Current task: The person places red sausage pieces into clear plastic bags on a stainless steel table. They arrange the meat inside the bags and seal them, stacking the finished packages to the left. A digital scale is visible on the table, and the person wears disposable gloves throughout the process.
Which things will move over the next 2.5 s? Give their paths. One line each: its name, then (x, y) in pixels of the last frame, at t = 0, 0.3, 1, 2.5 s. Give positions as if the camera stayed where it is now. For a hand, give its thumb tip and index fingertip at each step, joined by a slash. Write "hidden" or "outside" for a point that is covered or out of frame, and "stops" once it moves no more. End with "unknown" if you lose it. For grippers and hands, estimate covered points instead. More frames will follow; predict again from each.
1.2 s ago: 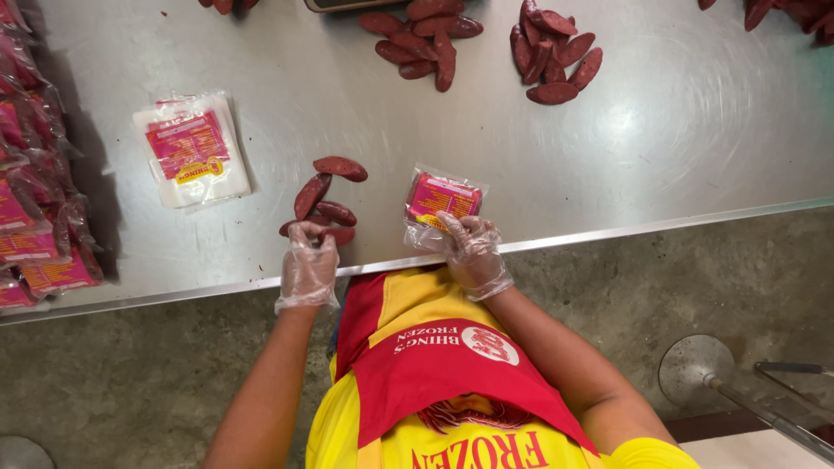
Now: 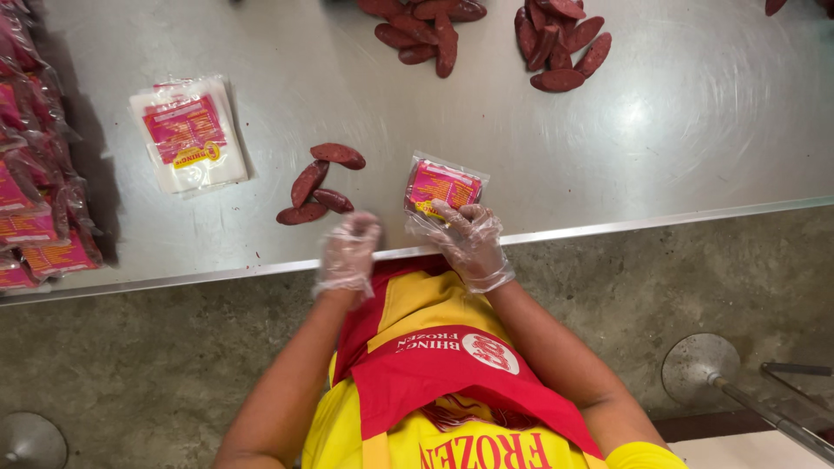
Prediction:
red sausage slice: (332, 201) (337, 214) (356, 214) hidden
red sausage slice: (309, 182) (320, 185) (324, 197) (324, 197)
left hand: (380, 232)/(379, 223) (328, 222)/(336, 198) (353, 229)/(355, 215) (426, 201)/(424, 196)

